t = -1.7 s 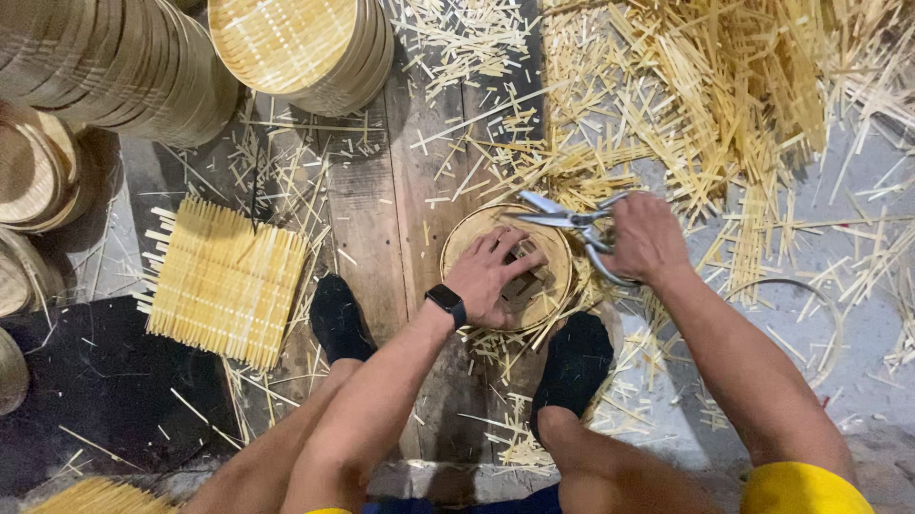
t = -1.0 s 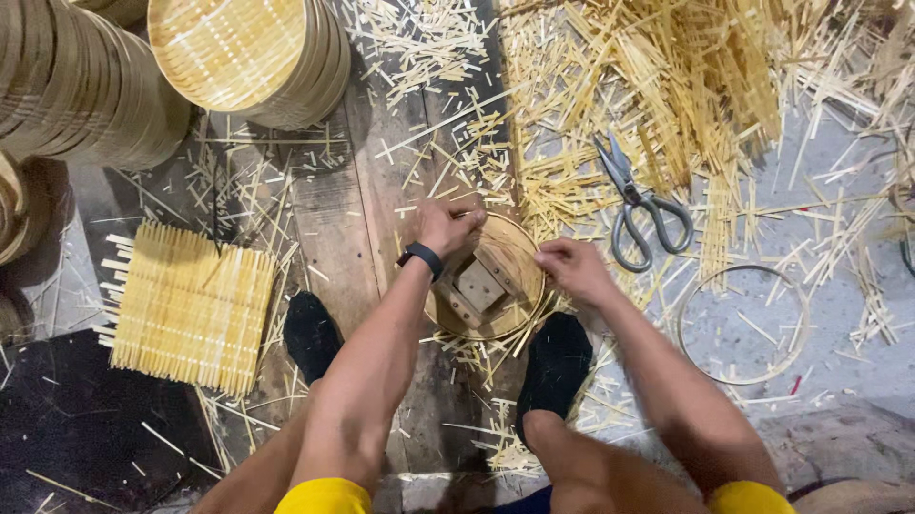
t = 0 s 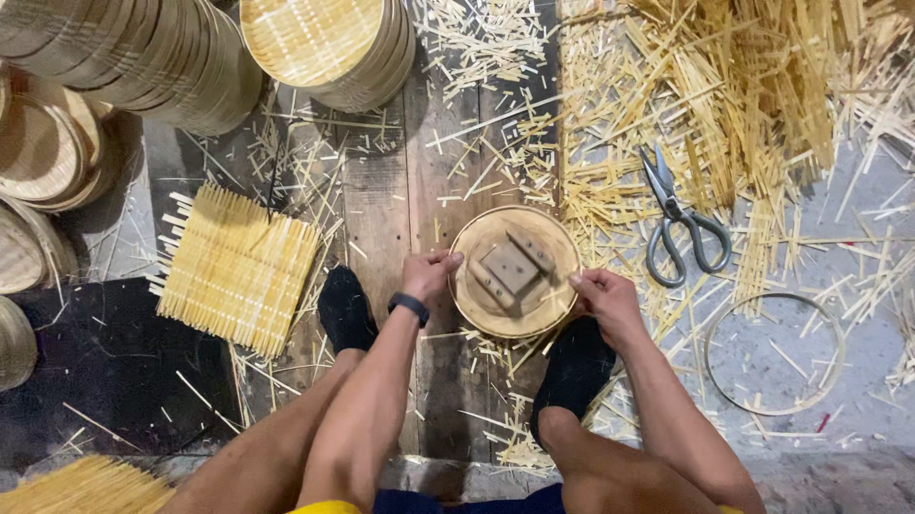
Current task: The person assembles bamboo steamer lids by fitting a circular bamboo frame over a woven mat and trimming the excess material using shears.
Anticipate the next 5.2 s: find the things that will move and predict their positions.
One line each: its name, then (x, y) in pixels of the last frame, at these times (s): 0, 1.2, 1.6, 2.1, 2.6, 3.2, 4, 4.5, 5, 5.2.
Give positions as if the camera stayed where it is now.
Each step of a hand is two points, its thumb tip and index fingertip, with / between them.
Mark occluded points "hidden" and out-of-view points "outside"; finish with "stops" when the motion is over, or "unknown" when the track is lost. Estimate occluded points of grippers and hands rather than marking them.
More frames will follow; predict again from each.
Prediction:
round wooden mold with handle: (512, 270) (578, 263) (676, 268) (664, 270) (657, 262) (529, 241) (465, 255) (465, 255) hidden hidden
round woven bamboo lid: (513, 271) (502, 245) (474, 239) (508, 149) outside (301, 24) stops
woven bamboo mat: (236, 268) (236, 268) (236, 268) (236, 268) (236, 268) (236, 268) (227, 273) (316, 209) (476, 256) (478, 248)
left hand: (460, 254)/(453, 252) (442, 218)/(453, 209) (475, 227)/(469, 226) (462, 223)/(475, 211) (322, 73)/(343, 60) (471, 224)/(467, 216) (255, 276)/(256, 266) (329, 298)/(334, 288) (417, 253)/(397, 236) (424, 250)/(418, 236)
right hand: (572, 277)/(572, 281) (605, 279)/(612, 232) (643, 278)/(720, 236) (641, 277)/(717, 236) (637, 276)/(712, 232) (607, 244)/(584, 239) (551, 302)/(550, 303) (558, 275)/(550, 277) (537, 262)/(547, 255) (535, 252)/(551, 250)

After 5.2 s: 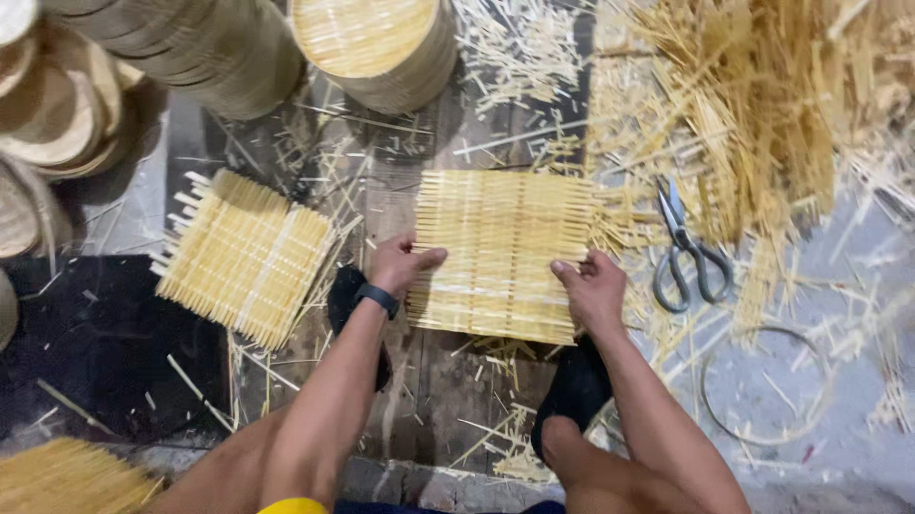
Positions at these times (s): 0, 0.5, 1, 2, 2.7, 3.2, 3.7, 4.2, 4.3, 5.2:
thin bamboo hoop: (765, 385) (765, 385) (668, 329) (580, 365) (517, 296) (506, 243) (507, 248) (506, 250) (504, 252) (512, 257)
left hand: (444, 252)/(437, 238) (442, 253)/(411, 235) (490, 197)/(500, 201) (478, 234)/(485, 304) (442, 221)/(418, 254) (427, 231)/(422, 226) (438, 252)/(429, 243) (437, 254)/(432, 250) (440, 252)/(435, 249) (503, 201)/(503, 183)
right hand: (553, 265)/(567, 264) (698, 345)/(722, 351) (732, 390)/(726, 387) (501, 305)/(509, 298) (592, 238)/(584, 271) (571, 253)/(582, 242) (572, 257)/(580, 242) (567, 257)/(574, 248) (568, 256)/(574, 248) (461, 320)/(471, 264)

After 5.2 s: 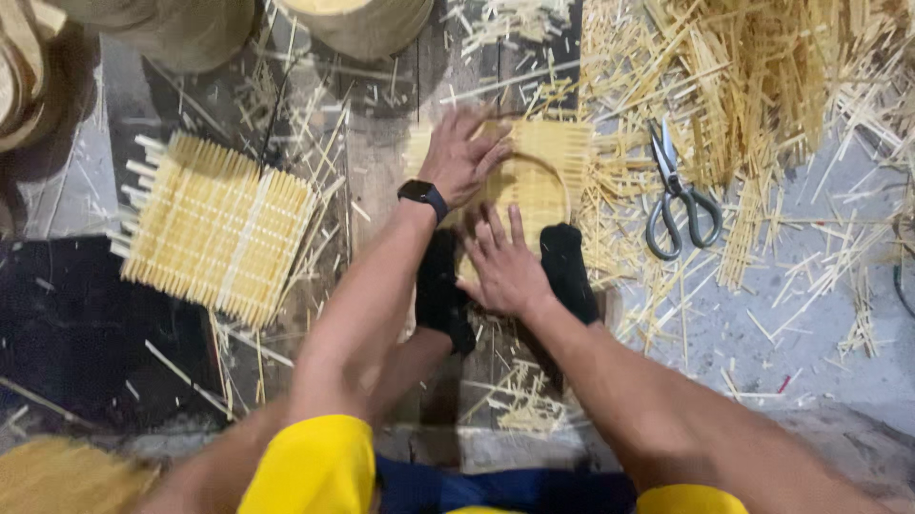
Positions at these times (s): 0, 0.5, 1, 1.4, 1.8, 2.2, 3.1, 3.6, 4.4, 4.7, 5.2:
large metal shears: (673, 188) (673, 188) (673, 188) (673, 188) (673, 188) (666, 201) (608, 222) (617, 219) (611, 202) (613, 198) (617, 196)
round wooden mold with handle: hidden hidden hidden hidden (533, 196) (514, 199) (518, 191) (539, 212) (529, 219) stops
woven bamboo mat: (503, 193) (506, 197) (498, 210) (509, 204) (539, 202) (524, 198) (521, 189) (544, 209) (536, 217) stops
left hand: (500, 152)/(498, 133) (506, 133)/(502, 135) (497, 140)/(486, 152) (510, 174)/(498, 141) (529, 247)/(537, 241) (550, 220)/(532, 157) (535, 220)/(497, 149) (566, 237)/(552, 168) (544, 257)/(558, 182) (530, 250)/(540, 176) (515, 253)/(555, 192)
right hand: (461, 282)/(468, 223) (512, 185)/(544, 149) (530, 144)/(525, 175) (698, 183)/(721, 202) (727, 243)/(741, 247) (662, 249)/(678, 233) (585, 230)/(586, 256) (623, 245)/(638, 236) (627, 214)/(646, 209) (625, 216)/(644, 214) (614, 215)/(639, 206)

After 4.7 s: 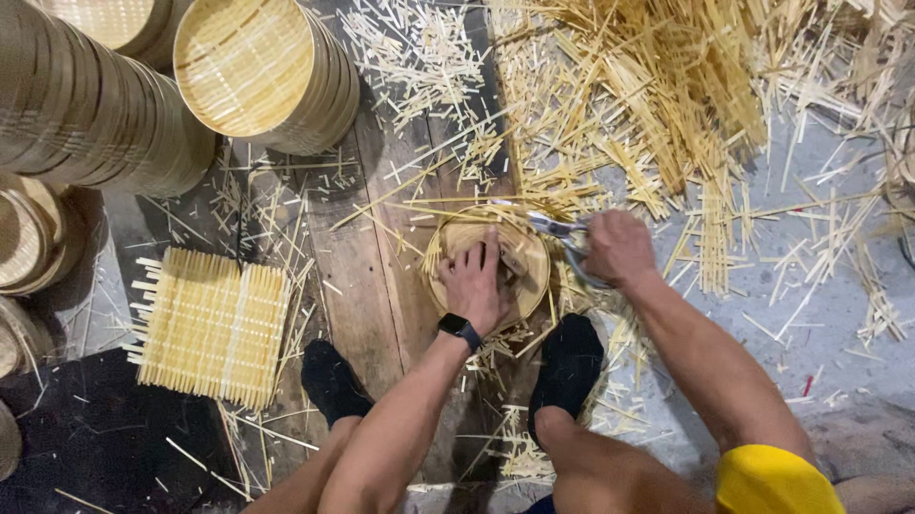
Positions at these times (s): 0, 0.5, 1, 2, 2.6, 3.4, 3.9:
large metal shears: (566, 233) (568, 232) (556, 229) (568, 236) (548, 233) (646, 202) (660, 215)
round wooden mold with handle: (489, 270) (488, 272) (485, 270) (481, 272) (486, 277) (485, 280) (492, 294)
woven bamboo mat: (486, 270) (485, 272) (480, 270) (481, 272) (486, 277) (485, 280) (492, 293)
left hand: (498, 298)/(484, 232) (481, 305)/(500, 243) (518, 294)/(454, 237) (501, 289)/(474, 234) (486, 300)/(495, 235) (489, 304)/(497, 250) (485, 233)/(474, 234)
right hand: (583, 247)/(604, 241) (571, 249)/(595, 235) (574, 245)/(604, 239) (581, 248)/(600, 237) (578, 243)/(602, 228) (629, 234)/(678, 229) (540, 269)/(548, 272)

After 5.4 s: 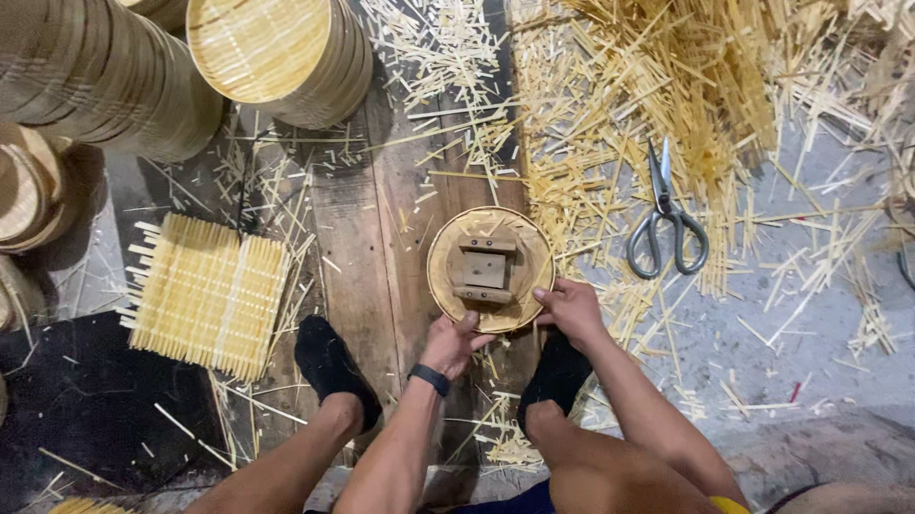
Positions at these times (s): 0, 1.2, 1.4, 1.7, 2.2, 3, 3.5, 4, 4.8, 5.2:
round wooden mold with handle: (489, 268) (524, 274) (609, 248) (658, 295) (657, 287) (652, 275) (468, 260) (473, 256) hidden hidden
woven bamboo mat: (490, 270) (475, 242) (436, 257) (436, 259) (419, 106) (282, 39) stops
thin bamboo hoop: (490, 270) (475, 242) (435, 257) (435, 259) (417, 107) (275, 34) stops
woven bamboo mat with white stripe: (209, 296) (209, 296) (209, 296) (209, 296) (209, 296) (209, 296) (209, 296) (180, 312) (449, 275) (471, 265)
left hand: (469, 310)/(473, 302) (423, 229)/(430, 216) (369, 216)/(375, 219) (485, 247)/(444, 220) (401, 193)/(402, 195) (317, 151)/(298, 112) (379, 254)/(374, 247) (247, 313)/(244, 311) (473, 357)/(465, 334) (408, 268)/(405, 266)
right hand: (537, 291)/(535, 290) (545, 287)/(533, 248) (610, 274)/(654, 252) (627, 292)/(711, 275) (631, 291)/(707, 279) (639, 282)/(699, 255) (515, 273)/(515, 261) (541, 305)/(538, 304) (533, 270)/(540, 263) (543, 270)/(551, 262)

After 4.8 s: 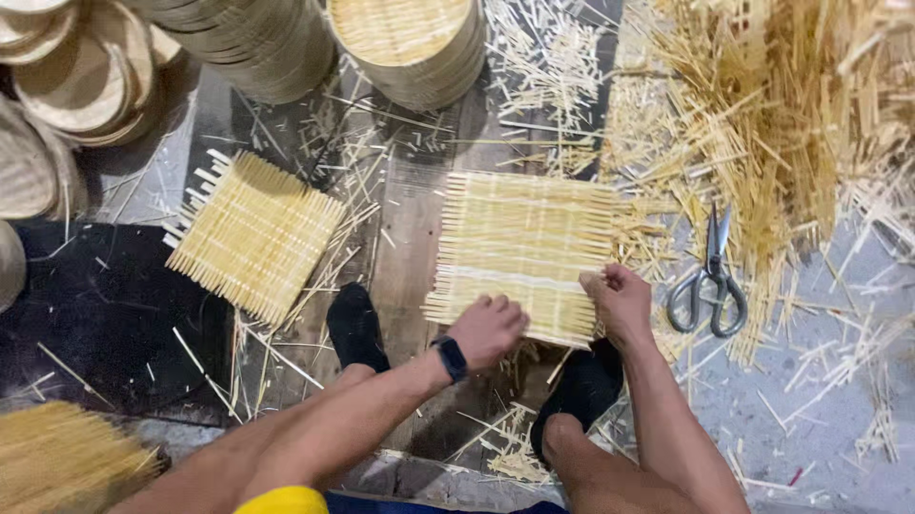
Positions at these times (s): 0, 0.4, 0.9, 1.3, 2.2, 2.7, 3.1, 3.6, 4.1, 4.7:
woven bamboo mat with white stripe: (523, 258) (546, 254) (575, 234) (614, 213) (614, 213) (614, 213) (614, 213) hidden hidden hidden
bunch of bamboo hoops: hidden hidden outside outside outside (782, 405) stops
small bunch of bamboo hoops: hidden hidden hidden hidden hidden hidden outside outside (856, 396) (870, 414)
left hand: (520, 344)/(518, 320) (464, 250)/(458, 248) (457, 232)/(437, 216) (436, 208)/(399, 188) (459, 190)/(437, 167) (675, 187)/(722, 146) (670, 202)/(697, 174) (665, 207)/(703, 168) (661, 207)/(700, 165) (666, 219)/(713, 168)
right hand: (586, 278)/(591, 274) (593, 282)/(600, 276) (815, 329)/(816, 331) outside outside outside outside outside outside outside

